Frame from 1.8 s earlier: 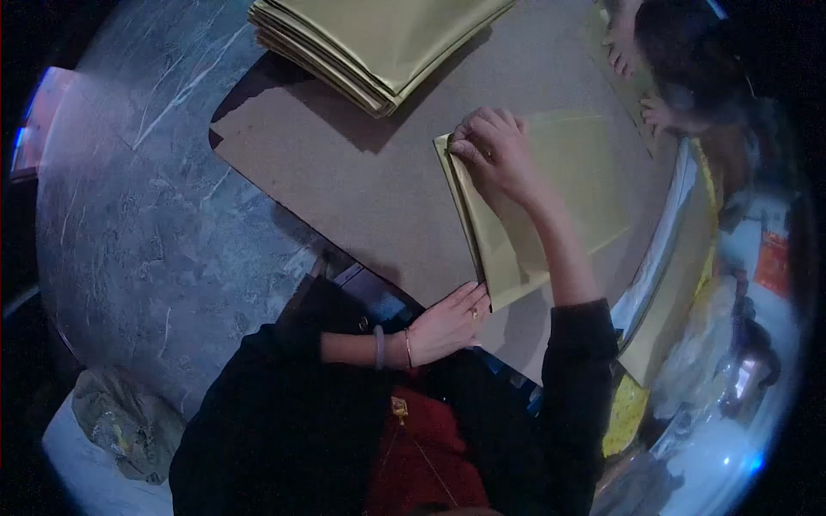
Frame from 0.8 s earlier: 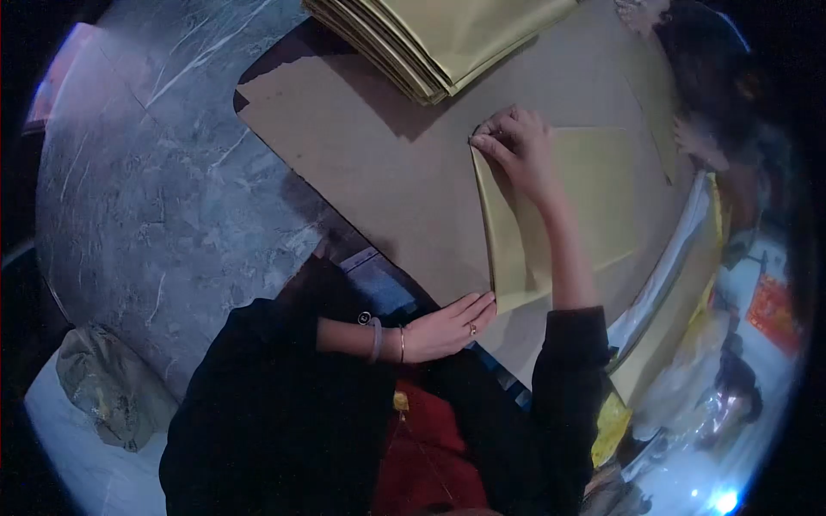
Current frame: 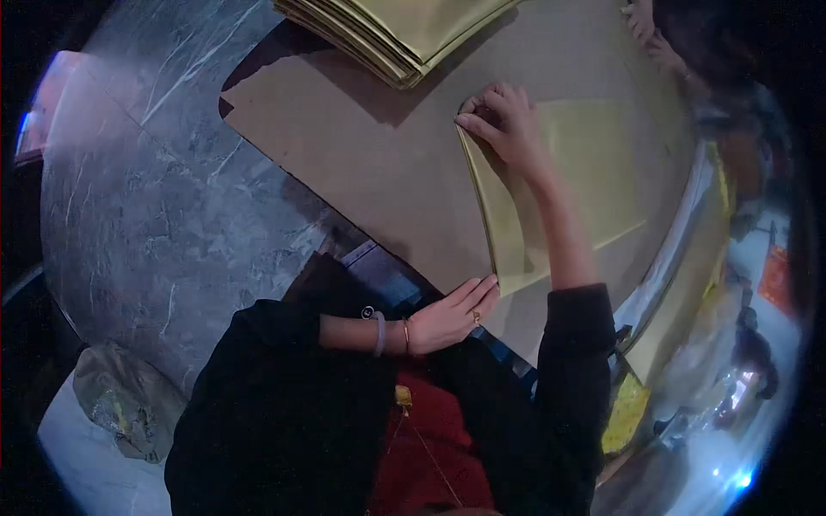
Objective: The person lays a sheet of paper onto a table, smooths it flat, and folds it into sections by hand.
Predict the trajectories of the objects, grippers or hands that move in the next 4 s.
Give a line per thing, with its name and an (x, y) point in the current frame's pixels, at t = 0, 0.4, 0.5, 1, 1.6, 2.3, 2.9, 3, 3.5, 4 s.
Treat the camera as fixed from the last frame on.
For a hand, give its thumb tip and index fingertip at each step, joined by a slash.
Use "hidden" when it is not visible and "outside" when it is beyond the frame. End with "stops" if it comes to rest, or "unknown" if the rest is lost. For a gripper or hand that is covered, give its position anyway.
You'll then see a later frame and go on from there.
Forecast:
left hand: (468, 320)/(491, 290) (468, 318)/(489, 291) (468, 319)/(488, 291) (467, 321)/(489, 292) (474, 327)/(497, 300) (495, 281)/(503, 233) (499, 210)/(508, 188) (494, 202)/(503, 170) (497, 179)/(500, 167) (480, 170)/(495, 146)
right hand: (461, 123)/(471, 112) (459, 125)/(467, 115) (459, 125)/(467, 115) (461, 125)/(467, 114) (458, 127)/(466, 112) (466, 129)/(473, 116) (467, 131)/(472, 117) (469, 131)/(473, 118) (473, 130)/(476, 118) (473, 232)/(501, 193)

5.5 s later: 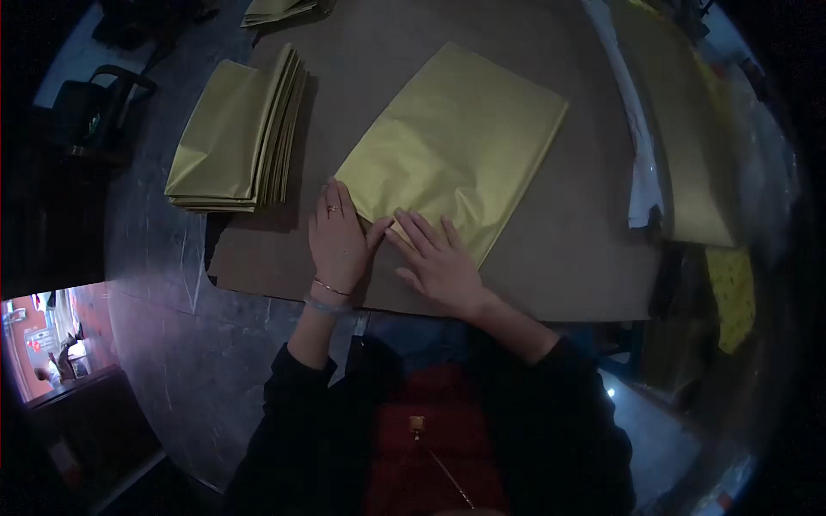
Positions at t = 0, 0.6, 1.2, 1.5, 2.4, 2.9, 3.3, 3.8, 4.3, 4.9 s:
left hand: (386, 219)/(343, 184) (397, 225)/(355, 181) (399, 224)/(355, 182) (398, 222)/(357, 189) (442, 270)/(361, 204) (443, 272)/(362, 205) (444, 271)/(360, 208) (442, 272)/(362, 208) (442, 271)/(362, 205) (353, 187)/(328, 179)
right hand: (401, 270)/(391, 229) (424, 297)/(420, 255) (463, 320)/(463, 282) (461, 317)/(460, 283) (477, 301)/(468, 272) (532, 207)/(523, 182) (560, 155)/(552, 135) (572, 129)/(565, 109) (511, 156)/(509, 125) (508, 267)/(488, 244)

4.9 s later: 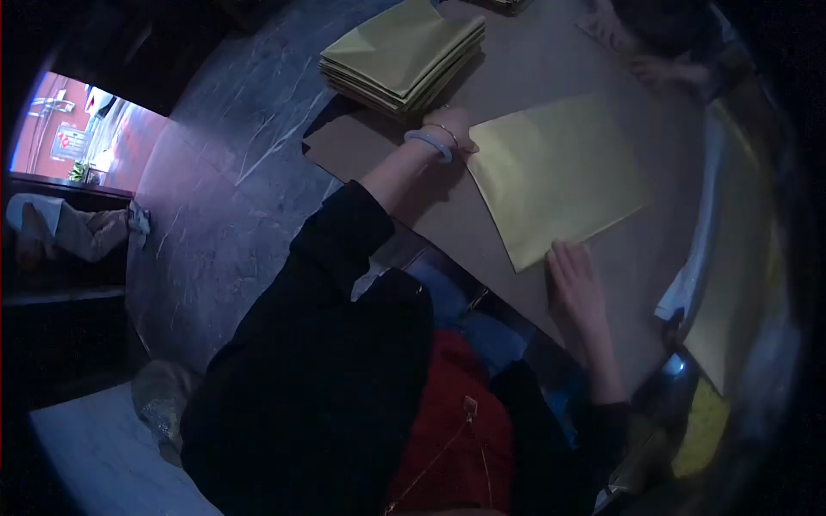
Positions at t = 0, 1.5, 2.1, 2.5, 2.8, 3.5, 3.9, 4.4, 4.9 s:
gold paper sheet: (559, 178) (521, 249) (539, 209) stops
left hand: (472, 150)/(455, 132) (476, 248)/(502, 216) (465, 210)/(458, 214) (465, 217)/(451, 218) (464, 217)/(449, 218) (465, 216)/(450, 217) (464, 216)/(452, 213) (535, 217)/(553, 173) (535, 211)/(545, 167)
right hand: (558, 278)/(555, 249) (564, 323)/(562, 291) (598, 248)/(603, 250) (591, 253)/(597, 240) stops

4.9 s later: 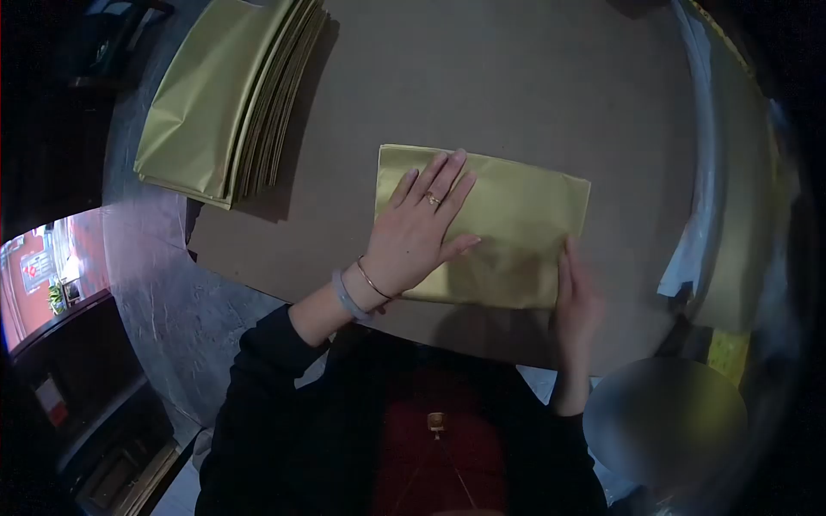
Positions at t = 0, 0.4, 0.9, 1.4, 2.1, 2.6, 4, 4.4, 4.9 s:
right hand: (563, 265)/(569, 239) (563, 263)/(571, 237) (561, 261)/(570, 237) (561, 262)/(569, 238) (573, 227)/(586, 198) (570, 212)/(583, 181) unknown

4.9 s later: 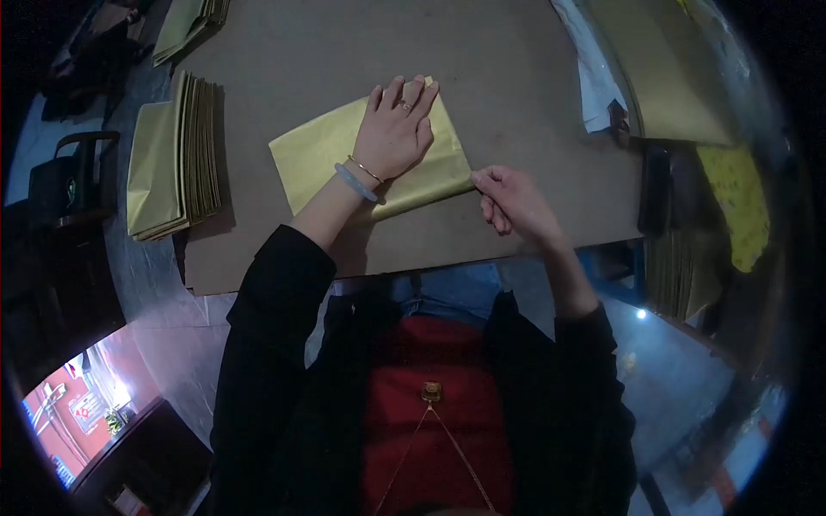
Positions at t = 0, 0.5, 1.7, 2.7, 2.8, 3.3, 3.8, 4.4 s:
left hand: (426, 120)/(432, 85) (425, 119)/(431, 84) (394, 131)/(358, 99) (419, 167)/(392, 128) (432, 170)/(410, 132) (428, 174)/(406, 141) (428, 173)/(399, 140) (337, 211)/(289, 191)
right hand: (477, 174)/(473, 189) (468, 183)/(486, 189) (425, 117)/(414, 87) (420, 120)/(416, 88) (421, 120)/(416, 87) (419, 121)/(414, 87) (419, 119)/(414, 86) (417, 119)/(420, 81)

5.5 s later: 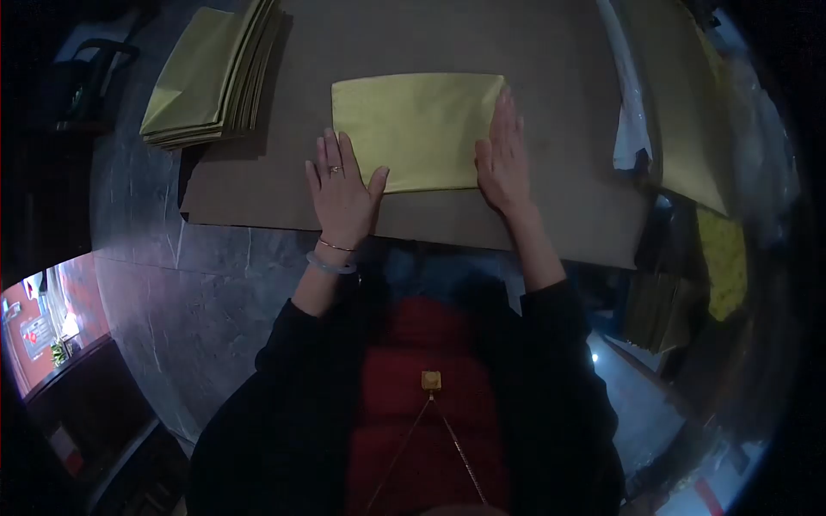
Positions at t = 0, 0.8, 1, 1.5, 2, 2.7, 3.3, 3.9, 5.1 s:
gold paper sheet: (418, 132) (415, 144) (427, 139) (217, 40) (201, 72) (195, 67) stops
right hand: (478, 136)/(502, 97) (480, 113)/(495, 108) (499, 134)/(506, 136) (245, 103)/(259, 114) (213, 108)/(234, 126) (646, 235)/(654, 231) (678, 207)/(692, 197) (672, 203)/(685, 198) (677, 212)/(688, 208)

